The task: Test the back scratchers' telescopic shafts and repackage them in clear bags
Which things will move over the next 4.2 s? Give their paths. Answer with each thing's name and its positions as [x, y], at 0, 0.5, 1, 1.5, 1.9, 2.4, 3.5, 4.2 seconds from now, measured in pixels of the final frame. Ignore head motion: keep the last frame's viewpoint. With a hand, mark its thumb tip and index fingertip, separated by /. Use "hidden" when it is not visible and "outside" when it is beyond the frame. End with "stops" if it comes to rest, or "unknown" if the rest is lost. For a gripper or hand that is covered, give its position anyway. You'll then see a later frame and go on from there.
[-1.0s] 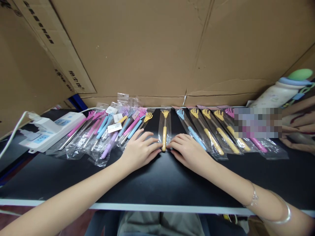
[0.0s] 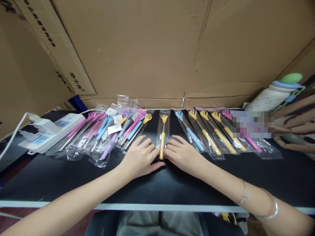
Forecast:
yellow back scratcher in a clear bag: [163, 136] [163, 133] [163, 136] [162, 137] [164, 140] [164, 142] stops
left hand: [165, 160]/[156, 155] [154, 151]/[149, 153] [159, 153]/[151, 158] [157, 155]/[158, 143] [161, 159]/[162, 149] [158, 155]/[162, 150] [157, 153]/[161, 152] [157, 153]/[160, 154]
right hand: [165, 154]/[165, 156] [169, 143]/[168, 142] [167, 150]/[165, 145] [170, 150]/[165, 146] [174, 151]/[170, 150] [175, 156]/[170, 152] [175, 157]/[170, 153] [176, 158]/[169, 153]

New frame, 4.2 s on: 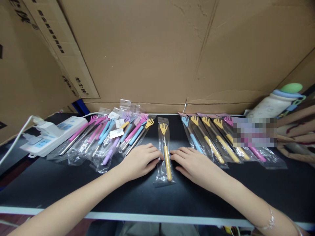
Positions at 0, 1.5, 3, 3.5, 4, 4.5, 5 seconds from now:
yellow back scratcher in a clear bag: [166, 149] [166, 149] [166, 149] [166, 149] [166, 149] [166, 149] [168, 158]
small purple label card: [137, 120] [137, 120] [137, 117] [151, 120] [171, 151] [170, 149] [175, 146]
left hand: [159, 159]/[162, 161] [157, 159]/[162, 159] [138, 121]/[133, 118] [150, 118]/[146, 118] [169, 149]/[169, 146] [166, 146]/[166, 143] [168, 152]/[166, 147]
right hand: [178, 165]/[171, 160] [178, 166]/[171, 160] [178, 168]/[171, 160] [178, 166]/[173, 161] [180, 148]/[176, 142] [179, 149]/[178, 150] [183, 146]/[183, 147]

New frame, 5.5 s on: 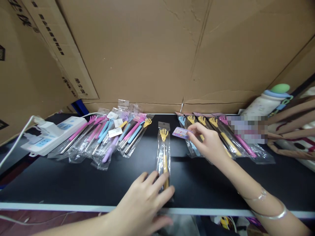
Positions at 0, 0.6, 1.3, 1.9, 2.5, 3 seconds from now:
yellow back scratcher in a clear bag: [165, 161] [153, 176] [150, 152] [159, 159] [167, 160] [169, 159]
left hand: [173, 223]/[172, 189] [135, 221]/[145, 212] [137, 171]/[144, 168] [147, 174]/[149, 168] [160, 127]/[165, 123] [162, 123]/[170, 121]

